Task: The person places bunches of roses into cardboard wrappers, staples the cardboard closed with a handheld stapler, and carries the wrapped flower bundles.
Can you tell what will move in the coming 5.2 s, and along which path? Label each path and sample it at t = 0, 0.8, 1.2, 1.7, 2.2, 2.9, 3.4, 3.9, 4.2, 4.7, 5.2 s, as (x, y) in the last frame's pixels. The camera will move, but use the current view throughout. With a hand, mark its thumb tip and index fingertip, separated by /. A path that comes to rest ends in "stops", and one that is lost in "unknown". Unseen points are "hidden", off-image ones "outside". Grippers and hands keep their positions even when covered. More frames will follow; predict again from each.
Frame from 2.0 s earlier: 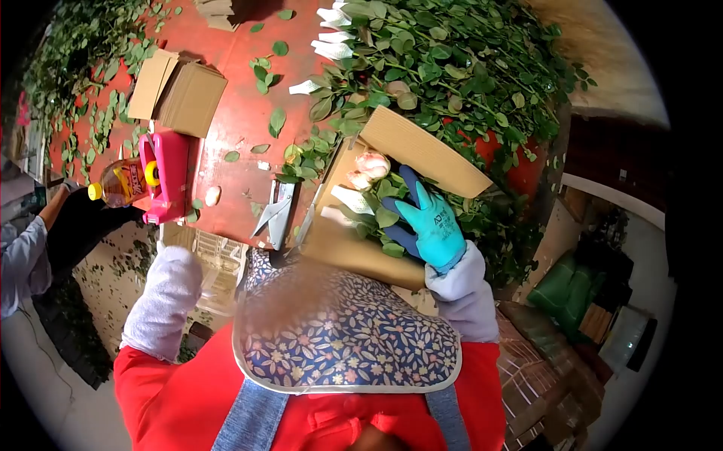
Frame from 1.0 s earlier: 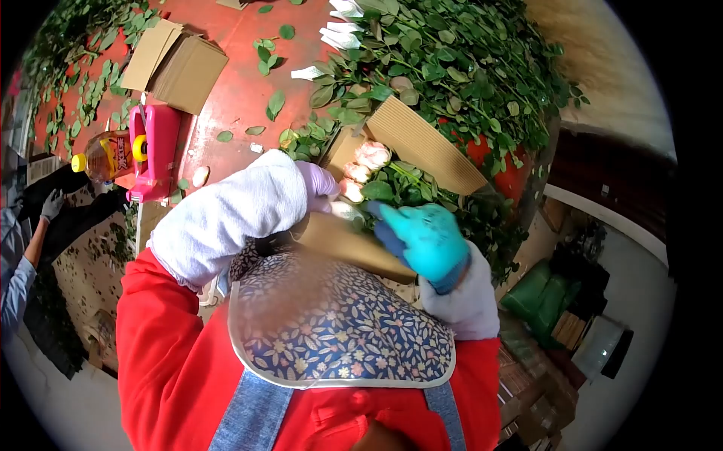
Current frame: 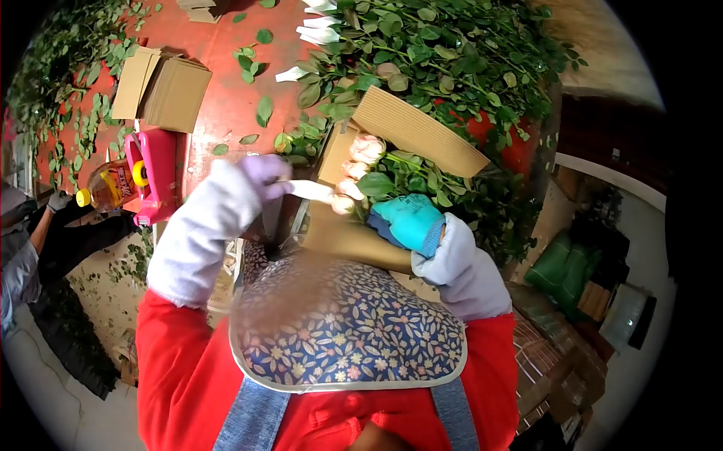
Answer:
bunch of pale pink roses: (393, 184) (392, 183) (389, 183) (388, 183) (388, 185) (392, 187) (385, 187) (381, 188) (381, 192) (386, 191) (387, 187)
left hand: (288, 189)/(278, 186) (303, 184)/(306, 168) (330, 189)/(335, 180) (333, 189)/(337, 180) (349, 209)/(331, 195) (344, 204)/(373, 188) (352, 209)/(371, 189) (335, 204)/(358, 194) (333, 207)/(360, 194) (347, 204)/(377, 174) (342, 202)/(372, 174)
right hand: (382, 221)/(377, 220) (377, 220)/(387, 215) (375, 213)/(380, 208) (379, 213)/(378, 215) (378, 219)/(383, 216) (398, 190)/(403, 188) (385, 192)/(386, 185) (390, 178)/(391, 161) (380, 173)/(380, 171) (388, 179)/(386, 169) (390, 168)/(389, 142)

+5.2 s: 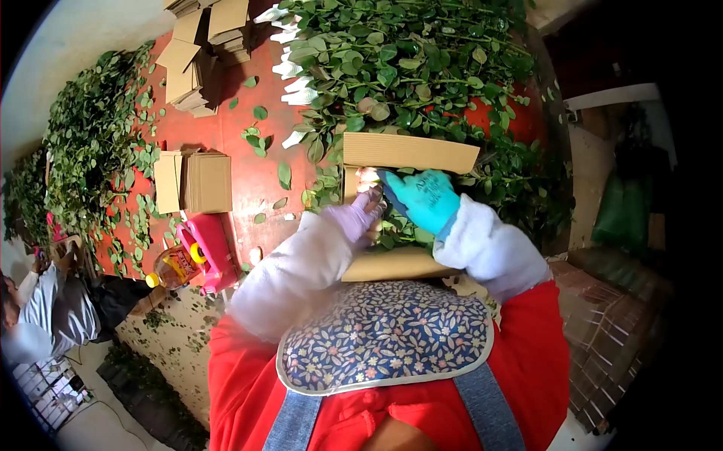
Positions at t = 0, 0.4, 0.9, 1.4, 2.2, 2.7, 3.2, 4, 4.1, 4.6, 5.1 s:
corrugated cardboard wrapper: (401, 207) (401, 207) (401, 207) (383, 195) (409, 199) (397, 211) (395, 214) (401, 203) stops
bunch of pale pink roses: (401, 209) (404, 205) (413, 201) (387, 161) hidden hidden hidden hidden hidden hidden hidden
small cardboard divider: hidden hidden hidden hidden (196, 188) (202, 178) (206, 180) (373, 227) (373, 225) (366, 231) (382, 216)
left hand: (367, 234)/(384, 201) (371, 236)/(382, 198) (370, 233)/(382, 193) (360, 180)/(357, 166) (374, 231)/(388, 223) (233, 180)/(198, 161) (193, 178)/(191, 171) (368, 191)/(359, 184) (363, 193)/(353, 187) (350, 227)/(344, 221) (384, 235)/(381, 195)
right hand: (397, 191)/(388, 168) (405, 191)/(393, 168) (465, 284)/(463, 263) (455, 198)/(454, 190) (393, 212)/(380, 185) (393, 217)/(382, 188) (390, 218)/(379, 192) (380, 243)/(370, 200) (382, 242)/(371, 198) (384, 240)/(377, 190) (391, 239)/(389, 196)

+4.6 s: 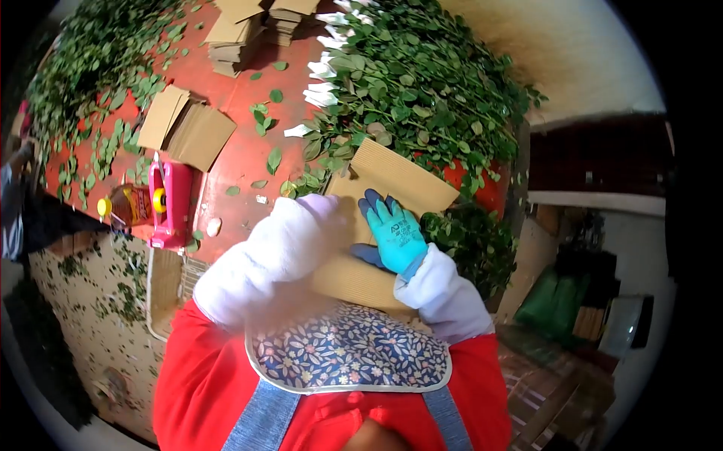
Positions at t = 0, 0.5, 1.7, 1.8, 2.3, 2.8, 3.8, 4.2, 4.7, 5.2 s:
small cardboard divider: (352, 231) (371, 224) (374, 203) stops
long-stemmed rose: hidden hidden (395, 154) (382, 161) (459, 82) (404, 261) (397, 266) stops
small bunch of leafy roses: hidden hidden hidden hidden hidden hidden (433, 81) (425, 45) (394, 80) (602, 166)
left hand: (340, 222)/(333, 216) (367, 239)/(375, 204) (351, 241)/(356, 210) (360, 240)/(366, 208) (363, 239)/(381, 207) (341, 219)/(361, 210) (351, 250)/(368, 209) stops
right hand: (358, 247)/(366, 201) (365, 249)/(374, 210) (425, 133)/(420, 125) (409, 154)/(408, 147) (497, 136)/(502, 117) (471, 266)/(461, 266) (423, 95)/(423, 84) (422, 68)/(420, 57) (412, 85)/(409, 78) (552, 142)/(555, 127)

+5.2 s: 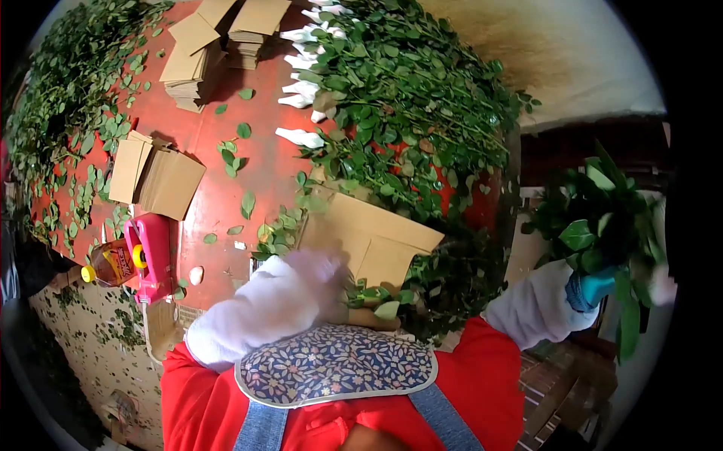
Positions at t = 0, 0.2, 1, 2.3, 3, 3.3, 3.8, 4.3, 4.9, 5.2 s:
small bunch of leafy roses: (599, 231) (520, 218) (387, 269) (392, 293) (371, 278) (374, 286) (383, 296) stops
long-stemmed rose: hidden hidden hidden hidden hidden hidden hidden (378, 57) (623, 167) (467, 160)
left hand: (328, 300)/(343, 261) (332, 307)/(344, 271) (330, 301)/(340, 276) (332, 308)/(342, 283) (327, 304)/(340, 274) (337, 305)/(361, 269) (338, 295)/(351, 265) (330, 282)/(345, 267) (328, 303)/(348, 268) (336, 306)/(358, 271)
right hand: (545, 196)/(550, 176) (531, 259)/(532, 230) (401, 257)/(389, 256) (413, 285)/(407, 268) (384, 270)/(386, 261) (383, 273)/(384, 262) (419, 266)/(419, 252) (358, 60)/(358, 56) (617, 171)/(611, 147) (479, 182)/(474, 159)

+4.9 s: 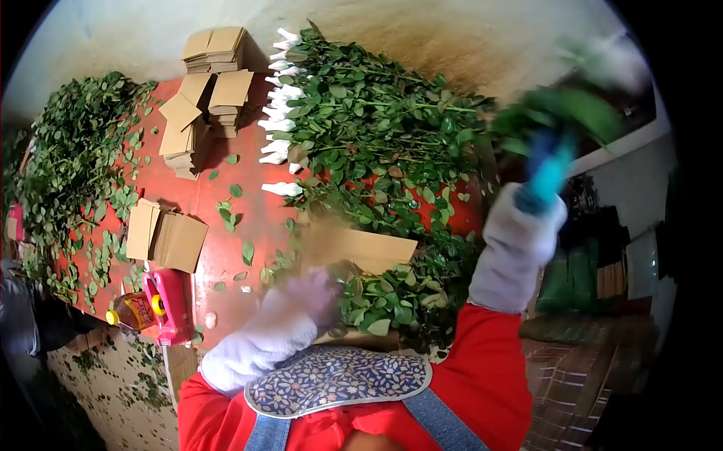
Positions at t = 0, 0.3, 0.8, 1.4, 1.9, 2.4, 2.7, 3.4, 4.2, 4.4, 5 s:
long-stemmed rose: (559, 113) (413, 169) (382, 270) (384, 277) (379, 277) (381, 274) (379, 274) (374, 268) stops
white mesh bud sleeve: (621, 65) (339, 151) (328, 260) (338, 264) (334, 263) (336, 262) (334, 264) (296, 271) hidden hidden hidden
white mesh bud sleeve: hidden hidden hidden hidden hidden (328, 273) (328, 273) (328, 273) (327, 276) (310, 286) hidden
left hand: (326, 322)/(338, 288) (332, 322)/(345, 288) (332, 321)/(333, 291) (326, 322)/(333, 287) (325, 304)/(334, 283) (298, 261)/(300, 254) (328, 271)/(325, 260) (318, 269)/(315, 269) (319, 284)/(318, 284) (281, 280)/(277, 283) (291, 304)/(285, 304)
right hand: (552, 119)/(540, 100) (429, 184)/(417, 165) (401, 281)/(395, 268) (369, 280)/(368, 271) (361, 283)/(360, 266) (359, 279)/(360, 263) (363, 279)/(361, 262) (361, 275)/(359, 262) (357, 293)/(357, 285) (360, 293)/(359, 285) (361, 306)/(351, 294)

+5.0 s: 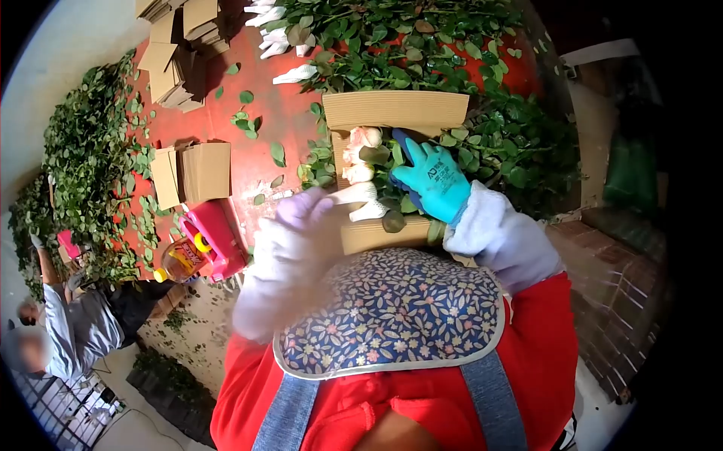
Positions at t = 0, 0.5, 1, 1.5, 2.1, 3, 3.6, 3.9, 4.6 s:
small bunch of leafy roses: (407, 184) (407, 184) (407, 184) (407, 184) (404, 170) (400, 170) (401, 171) (399, 168) (407, 172)
left hand: (326, 201)/(322, 202) (283, 263)/(281, 264) (363, 216)/(345, 217) (363, 211)/(352, 208) (362, 205)/(358, 199) (339, 204)/(335, 202) (290, 269)/(289, 251) (352, 226)/(371, 211) (355, 228)/(363, 217)
right hand: (414, 188)/(399, 174) (412, 184)/(396, 166) (418, 171)/(389, 152) (419, 167)/(385, 153) (407, 215)/(397, 205) (396, 206)/(397, 205) (400, 206)/(404, 202) (400, 206)/(398, 202) (403, 197)/(394, 185)

